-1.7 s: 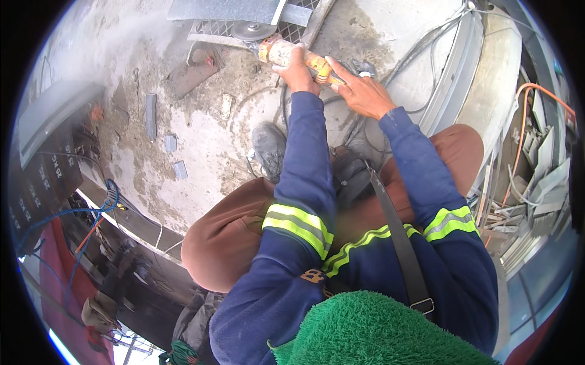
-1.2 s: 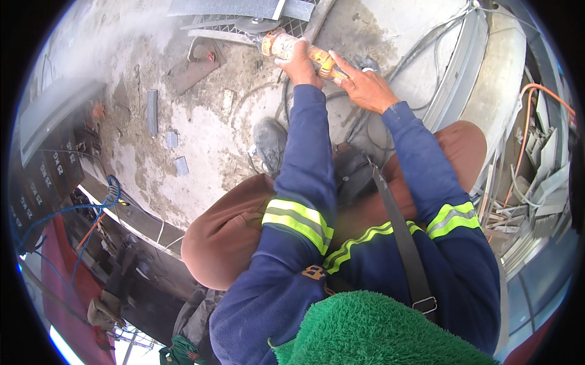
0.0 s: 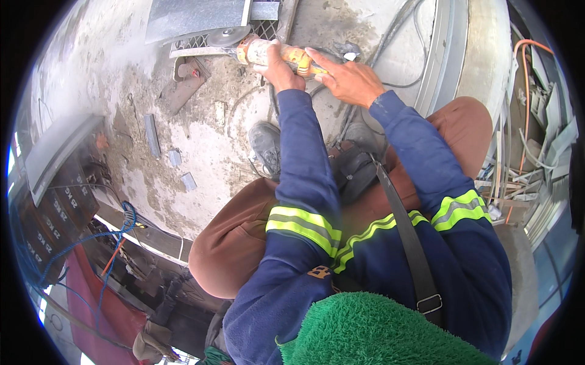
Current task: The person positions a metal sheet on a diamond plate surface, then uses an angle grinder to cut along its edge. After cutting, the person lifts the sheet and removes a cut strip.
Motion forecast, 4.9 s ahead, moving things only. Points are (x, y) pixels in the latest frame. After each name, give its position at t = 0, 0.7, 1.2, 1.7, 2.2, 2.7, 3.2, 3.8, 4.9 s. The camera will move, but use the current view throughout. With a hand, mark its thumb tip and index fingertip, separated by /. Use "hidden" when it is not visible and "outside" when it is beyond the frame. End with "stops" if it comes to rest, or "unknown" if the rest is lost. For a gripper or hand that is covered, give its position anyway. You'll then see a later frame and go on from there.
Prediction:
orange angle grinder: (271, 53) (271, 52) (272, 52) (270, 53) (241, 80) (226, 74) outside (406, 24) (387, 9)
left hand: (273, 43)/(262, 49) (275, 44)/(263, 48) (273, 44)/(263, 48) (275, 44)/(263, 49) (241, 73)/(251, 67) (228, 74)/(243, 51) (391, 20)/(373, 5) (348, 65)/(344, 65) (211, 68)/(222, 66)
right hand: (323, 76)/(309, 48) (322, 77)/(310, 49) (321, 78)/(310, 49) (321, 80)/(311, 51) (291, 88)/(293, 86) (295, 98)/(305, 80) (412, 47)/(414, 41) (401, 77)/(404, 76) (382, 54)/(387, 57)

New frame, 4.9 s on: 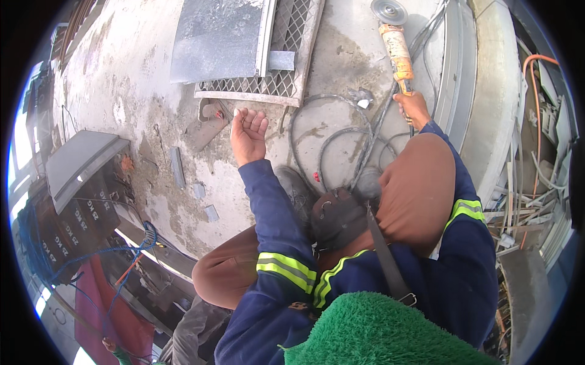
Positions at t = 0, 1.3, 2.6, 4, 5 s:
large gray metal sheet: (224, 36) (223, 40) (212, 39) (224, 34) (221, 44)
long narrow gray strip: (215, 82) (215, 82) (264, 84) (272, 99) (272, 99)
short gray strip: (282, 60) (282, 61) hidden (296, 60) (337, 92)
left hand: (233, 113)/(243, 112) (198, 71)/(216, 74) (181, 63)/(199, 69) (198, 67)/(213, 70) (203, 64)/(217, 70)
right hand: (394, 96)/(399, 98) (294, 74)/(294, 47) (323, 95)/(317, 77) (311, 76)/(312, 55) (280, 39)/(278, 55)

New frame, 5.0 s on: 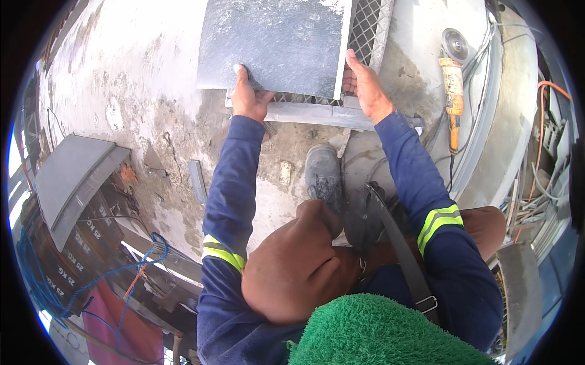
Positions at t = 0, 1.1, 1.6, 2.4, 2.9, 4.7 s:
orange angle grinder: (453, 84) (453, 84) (453, 84) (453, 84) (520, 178) hidden
large gray metal sheet: (274, 44) outside stops
long narrow gray strip: (320, 115) (301, 114) (315, 117) (260, 193) (185, 281) hidden
short gray strip: (402, 121) (332, 116) (300, 143) (233, 205) (89, 321) hidden
left hand: (237, 64)/(248, 71) (286, 109)/(284, 106) (277, 124)/(282, 114) (206, 201)/(219, 177) (114, 269)/(135, 234) unknown
right hand: (348, 51)/(333, 64) (355, 123)/(346, 112) (302, 129)/(296, 122) (445, 137)/(447, 135) (506, 262)/(509, 256) unknown

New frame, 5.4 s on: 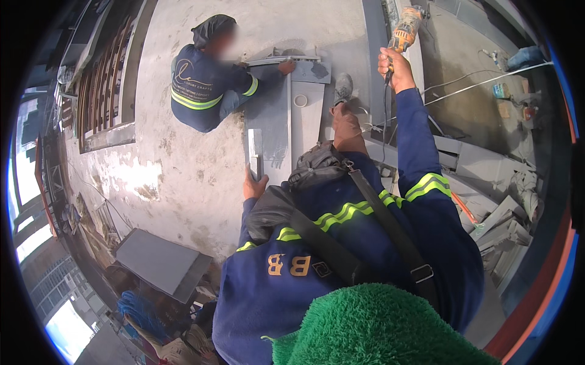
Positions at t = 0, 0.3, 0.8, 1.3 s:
orange angle grinder: (405, 31) (400, 22) (403, 38) (376, 60)
long narrow gray strip: (256, 155) (270, 121) (286, 17) outside
short gray strip: (255, 167) (268, 134) (282, 26) outside
left hand: (266, 177)/(247, 162) (277, 141)/(260, 130) (290, 33)/(277, 22) outside
right hand: (381, 47)/(386, 51) (379, 34)/(383, 37) (389, 56)/(390, 59) (337, 65)/(338, 72)

